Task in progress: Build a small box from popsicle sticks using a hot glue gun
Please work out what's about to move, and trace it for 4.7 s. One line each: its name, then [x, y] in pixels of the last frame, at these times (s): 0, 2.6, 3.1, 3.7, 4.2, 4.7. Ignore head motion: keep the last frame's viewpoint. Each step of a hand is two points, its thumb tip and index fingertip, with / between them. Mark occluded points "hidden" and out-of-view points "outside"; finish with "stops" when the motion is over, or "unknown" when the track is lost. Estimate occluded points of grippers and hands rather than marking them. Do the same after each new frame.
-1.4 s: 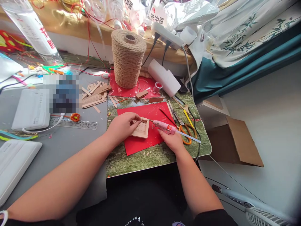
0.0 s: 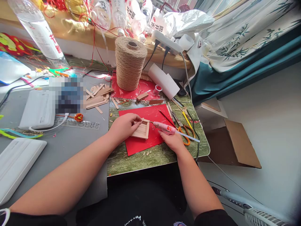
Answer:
pink hot glue gun: [168, 129] hidden [175, 136] [173, 128] stops
wooden popsicle stick: [142, 120] [140, 121] [140, 120] [140, 124] [145, 131] [149, 129]
left hand: [140, 122]/[140, 123] [140, 122]/[140, 122] [143, 120]/[140, 119] [144, 121]/[138, 121] [148, 127]/[140, 126] [141, 140]/[146, 118]

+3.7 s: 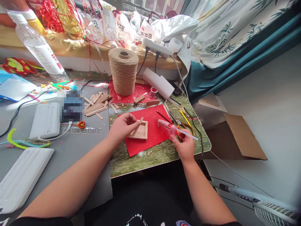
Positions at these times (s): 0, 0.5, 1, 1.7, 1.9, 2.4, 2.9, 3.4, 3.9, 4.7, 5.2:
wooden popsicle stick: [138, 126] [143, 132] [147, 130] stops
left hand: [141, 123]/[135, 123] [145, 128]/[138, 127] [141, 141]/[143, 120] stops
right hand: [170, 136]/[176, 133] [144, 131]/[144, 133] [147, 130]/[151, 132] [146, 129]/[152, 132] [146, 129]/[152, 132] [146, 129]/[152, 132] [145, 132]/[150, 136] [144, 133]/[149, 136] [148, 130]/[149, 129] [146, 129]/[145, 122] [147, 130]/[146, 124]

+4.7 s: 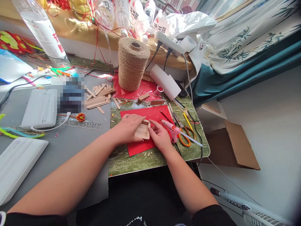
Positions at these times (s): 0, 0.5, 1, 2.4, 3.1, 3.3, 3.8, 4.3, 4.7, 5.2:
pink hot glue gun: [173, 128] [173, 128] [173, 128] [173, 128] [173, 128] [173, 128] [174, 128] [161, 124] [157, 124] [156, 124]
square popsicle-stick box: [142, 130] [143, 130] [149, 130] [145, 122] [142, 124] [141, 124] [150, 129] [147, 129] stops
wooden popsicle stick: [149, 129] [149, 129] [155, 131] [152, 120] [148, 122] [148, 123] [158, 129] hidden hidden hidden
left hand: [142, 139]/[147, 119] [142, 139]/[147, 119] [146, 136]/[157, 118] [143, 130]/[148, 107] [143, 133]/[145, 111] [139, 134]/[143, 110] [143, 127]/[141, 108] [139, 141]/[143, 114] [139, 138]/[143, 112] [138, 138]/[142, 112]
right hand: [149, 129]/[149, 121] [151, 130]/[149, 123] [157, 127]/[158, 119] [154, 128]/[149, 122] [158, 140]/[159, 130] [170, 146]/[171, 143] [169, 132]/[169, 126] [154, 129]/[149, 120] [150, 127]/[146, 120] [150, 127]/[148, 123]

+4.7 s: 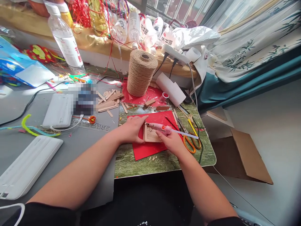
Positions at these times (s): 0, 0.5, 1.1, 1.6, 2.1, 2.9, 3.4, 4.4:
pink hot glue gun: [163, 129] [162, 129] [161, 129] [162, 130] [165, 146] [164, 147] stops
right hand: [156, 131]/[152, 124] [156, 132]/[154, 128] [156, 132]/[154, 129] [156, 134]/[154, 130] [160, 149]/[155, 141] [159, 151]/[155, 146] [159, 150]/[158, 150] [159, 152]/[155, 148]

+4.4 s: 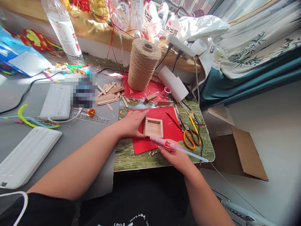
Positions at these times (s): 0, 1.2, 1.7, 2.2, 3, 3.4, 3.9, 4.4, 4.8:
pink hot glue gun: [165, 144] [185, 130] hidden hidden [180, 129] stops
wooden popsicle stick: hidden hidden hidden [120, 92] [134, 106] [142, 114] [130, 104] [133, 105] [140, 115]
left hand: [147, 137]/[151, 110] [142, 119]/[142, 103] [114, 101]/[115, 101] [121, 96]/[121, 94] [150, 117]/[147, 114] [145, 108]/[142, 105] [128, 97]/[124, 97] [133, 96]/[127, 94] [145, 114]/[140, 107]
right hand: [159, 146]/[156, 143] [178, 131]/[177, 130] unknown

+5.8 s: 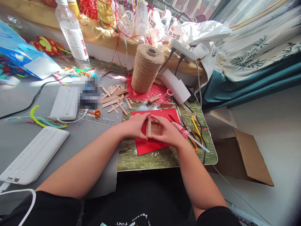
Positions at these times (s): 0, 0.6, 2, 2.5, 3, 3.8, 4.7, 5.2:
square popsicle-stick box: [155, 129] [155, 129] [155, 129] [156, 129] [156, 128] [157, 129] [159, 129] [166, 133]
wooden popsicle stick: hidden hidden hidden hidden [164, 126] [165, 126] [167, 127] [175, 134]
wooden popsicle stick: [149, 127] [149, 128] [149, 128] [149, 127] [149, 127] [150, 128] [152, 128] [158, 129]
left hand: [148, 140]/[151, 114] [149, 139]/[152, 120] [150, 139]/[152, 119] [150, 136]/[152, 121] [150, 136]/[152, 121] [150, 138]/[152, 121] [147, 136]/[153, 117] [165, 158]/[170, 159]
right hand: [151, 138]/[151, 116] [153, 136]/[147, 130] [151, 138]/[147, 131] [153, 137]/[148, 129] [152, 138]/[148, 136] [153, 140]/[148, 138] [151, 143]/[148, 140] [143, 179]/[153, 175]

